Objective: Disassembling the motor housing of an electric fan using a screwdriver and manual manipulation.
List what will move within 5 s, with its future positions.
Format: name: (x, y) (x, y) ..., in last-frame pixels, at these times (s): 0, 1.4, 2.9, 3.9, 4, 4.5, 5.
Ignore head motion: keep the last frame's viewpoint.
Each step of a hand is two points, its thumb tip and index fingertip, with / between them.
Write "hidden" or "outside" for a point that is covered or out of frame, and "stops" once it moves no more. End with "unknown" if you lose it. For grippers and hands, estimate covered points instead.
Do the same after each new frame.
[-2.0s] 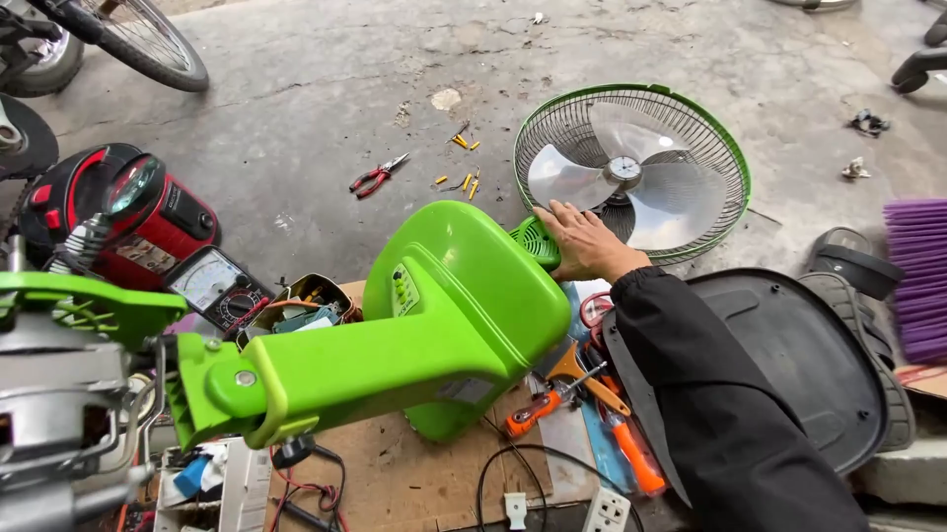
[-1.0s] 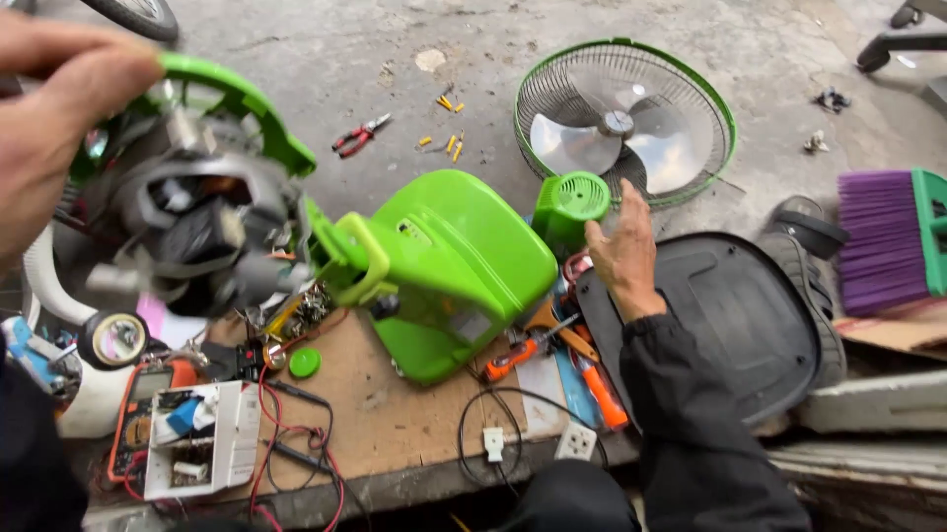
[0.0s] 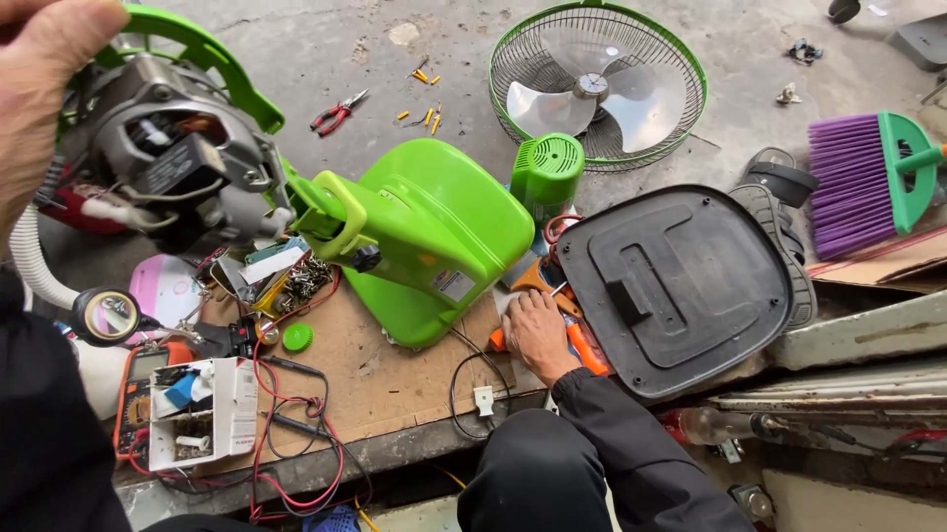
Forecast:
green fan body with exposed motor: (355, 229) (391, 227) (379, 221) (389, 229) (389, 229) (404, 220) (381, 226)
left hand: (99, 14)/(94, 11) outside (353, 226)/(344, 203) (355, 188)/(357, 191) (357, 189)/(358, 194) (280, 166)/(259, 148) (273, 133)/(278, 127)
right hand: (503, 315)/(513, 301) (508, 246)/(511, 224) (420, 239)/(442, 223) (420, 239)/(448, 224) (421, 239)/(449, 224) (427, 250)/(446, 225) (416, 247)/(452, 218)

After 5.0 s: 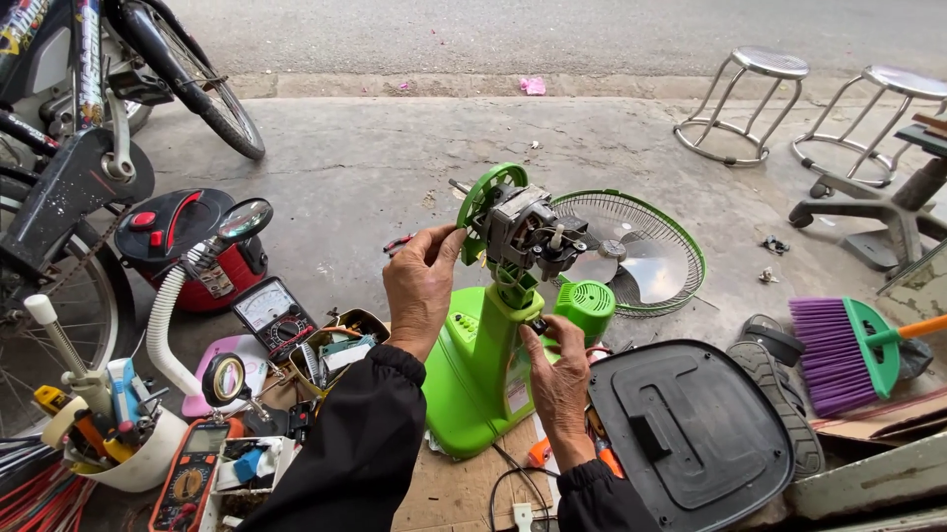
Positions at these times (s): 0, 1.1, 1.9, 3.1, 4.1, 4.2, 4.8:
green fan body with exposed motor: (506, 310) (495, 344) (492, 333) (490, 365) (520, 413) (526, 415) (534, 406)
left hand: (466, 234)/(461, 231) (442, 251)/(418, 259) (431, 248)/(403, 252) (378, 308)/(368, 303) (464, 391)/(452, 370) (477, 395)/(461, 372) (486, 381)/(472, 358)
right hand: (519, 333)/(546, 314) (474, 371)/(482, 321) (468, 364)/(474, 301) (467, 396)/(473, 334) (503, 439)/(509, 366) (506, 441)/(512, 369) (510, 436)/(515, 371)

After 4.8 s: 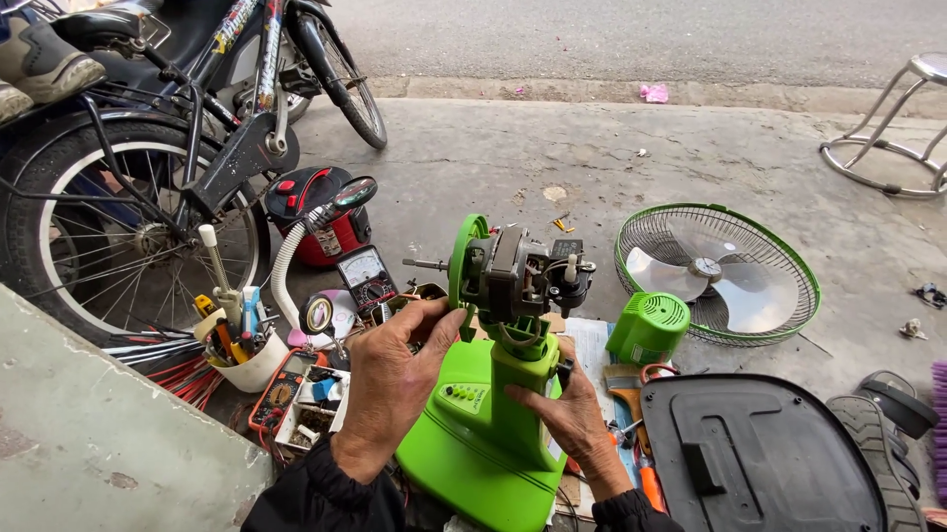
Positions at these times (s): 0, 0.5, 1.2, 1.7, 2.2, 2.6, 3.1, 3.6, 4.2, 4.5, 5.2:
green fan body with exposed motor: (521, 369) (530, 367) (553, 351) (553, 349) (552, 344) (549, 349) (554, 357) (538, 340) (508, 315) (514, 313) (555, 321)
left hand: (463, 327)/(458, 309) (466, 309)/(459, 279) (471, 275)/(473, 242) (462, 270)/(468, 243) (449, 269)/(455, 243) (452, 272)/(456, 243) (464, 282)/(465, 250) (450, 281)/(450, 255) (429, 266)/(424, 254) (453, 255)/(435, 250) (516, 241)/(523, 201)
right hand: (508, 398)/(526, 344) (517, 391)/(535, 323) (515, 370)/(566, 330) (507, 374)/(560, 340) (500, 373)/(554, 335) (502, 373)/(555, 335) (521, 383)/(557, 329) (517, 371)/(531, 313) (507, 342)/(513, 288) (493, 331)/(523, 287) (507, 331)/(535, 289)

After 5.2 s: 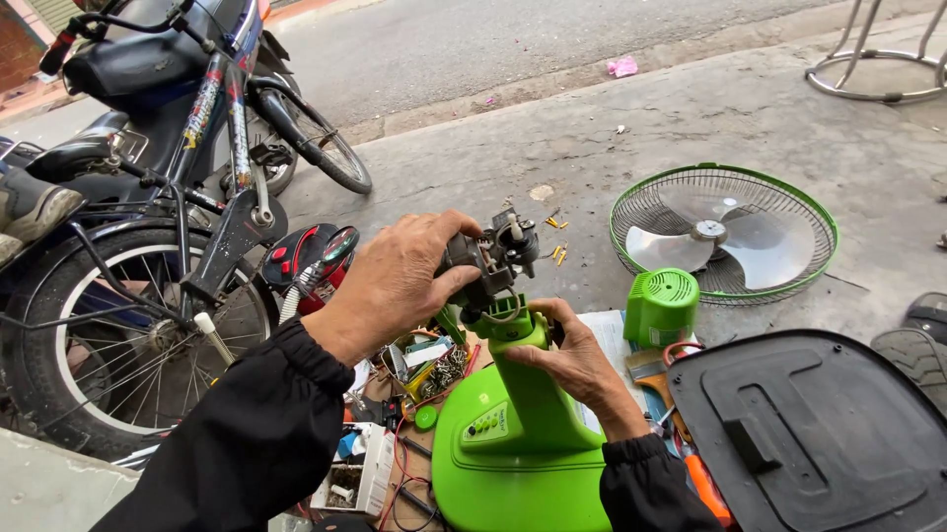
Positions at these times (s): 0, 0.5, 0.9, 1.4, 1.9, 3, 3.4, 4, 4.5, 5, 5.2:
green fan body with exposed motor: (521, 347) (525, 346) (530, 349) (523, 353) (506, 369) (531, 354) (526, 365) (523, 355) (507, 341) (524, 352) (521, 353)
left hand: (473, 273)/(471, 233) (468, 265)/(477, 235) (464, 264)/(469, 225) (471, 302)/(401, 235) (475, 328)/(413, 258) (579, 366)/(515, 341) (568, 377)/(520, 341) (547, 393)/(521, 333) (518, 378)/(520, 323) (525, 395)/(533, 321) (526, 399)/(530, 336)
right hand: (499, 360)/(521, 310) (501, 349)/(524, 302) (502, 352)/(523, 303) (514, 356)/(540, 291) (617, 351)/(642, 313) (546, 422)/(564, 369) (542, 433)/(560, 370) (564, 422)/(600, 381) (514, 409)/(561, 376) (518, 424)/(563, 370) (523, 426)/(562, 367)

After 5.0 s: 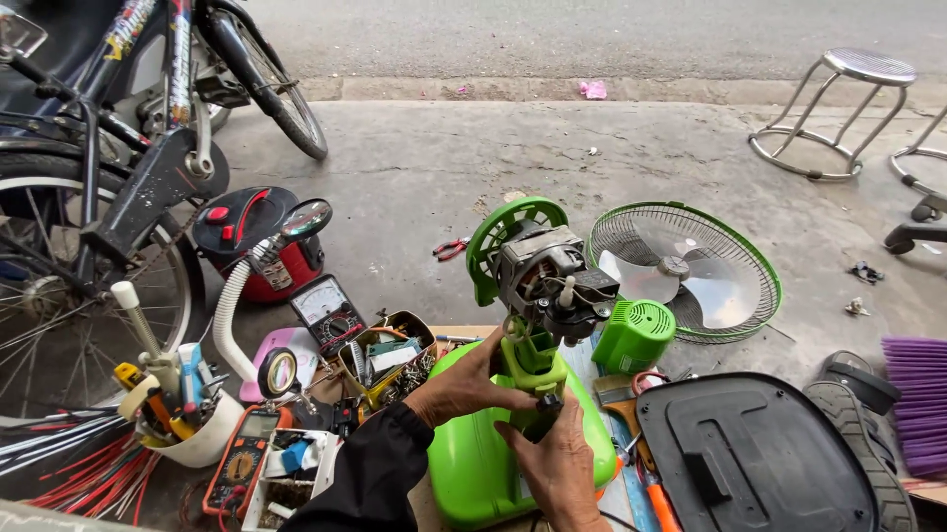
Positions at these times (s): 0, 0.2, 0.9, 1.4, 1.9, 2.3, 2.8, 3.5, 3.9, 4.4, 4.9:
green fan body with exposed motor: (533, 362) (529, 362) (524, 394) (513, 326) (477, 358) (466, 362) (467, 363) (474, 341) (505, 366) (526, 368) (482, 371)
orange-handled screwdriver: (588, 466) (588, 466) (588, 466) (588, 466) (588, 466) (588, 466) (588, 466) (601, 416) (680, 461) (787, 472) (805, 508)
left hand: (530, 409)/(540, 329) (529, 413)/(534, 344) (575, 432)/(525, 359) (530, 359)/(497, 306) (435, 357)/(427, 319) (397, 349)/(390, 307) (399, 354)/(391, 314) (477, 376)/(461, 335) (535, 411)/(511, 335) (553, 411)/(523, 354) (516, 387)/(482, 338)
right hand: (501, 433)/(551, 380) (506, 436)/(551, 378) (570, 447)/(589, 405) outside/(558, 502) (574, 474)/(574, 438) (626, 469)/(630, 438) (599, 428)/(594, 403) (614, 418)/(627, 428) (692, 463)/(680, 467) outside/(782, 473) outside/(727, 504)

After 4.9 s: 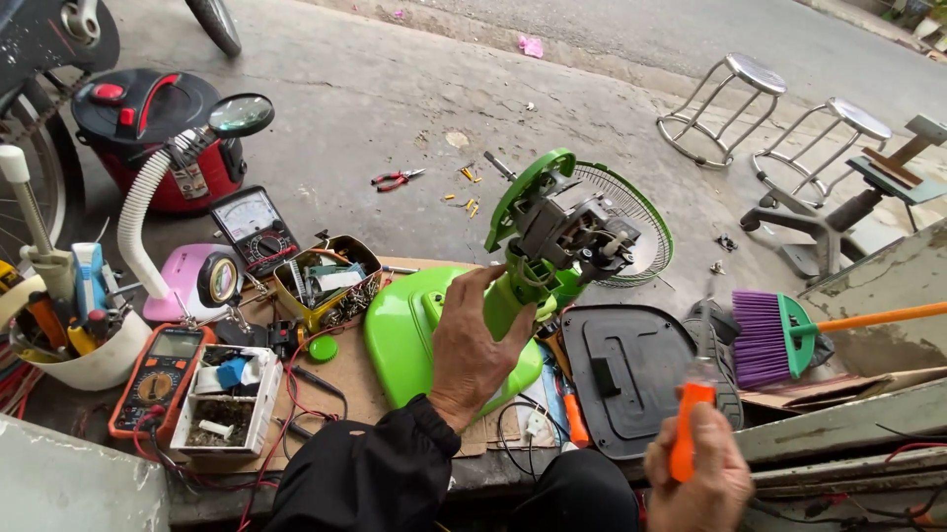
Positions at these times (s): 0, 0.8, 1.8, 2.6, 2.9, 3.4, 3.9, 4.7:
green fan body with exposed motor: (511, 296) (487, 286) (493, 282) (499, 279) (498, 280) (499, 279) (530, 301) (530, 301)
orange-handled screwdriver: (694, 406) (575, 371) (576, 366) (584, 365) (586, 367) (599, 372) (641, 386) (660, 390)
left hand: (532, 311)/(502, 268) (540, 290)/(540, 281) (540, 289)/(538, 280) (541, 290)/(542, 280) (541, 291)/(542, 281) (544, 291)/(543, 283) (550, 265)/(545, 241) (566, 244)/(561, 220)
right hand: (700, 409)/(682, 393) (608, 386)/(594, 381) (603, 383)/(589, 376) (608, 385)/(590, 381) (609, 386)/(590, 382) (611, 389)/(592, 382) (621, 394)/(604, 384) (615, 385)/(596, 378)

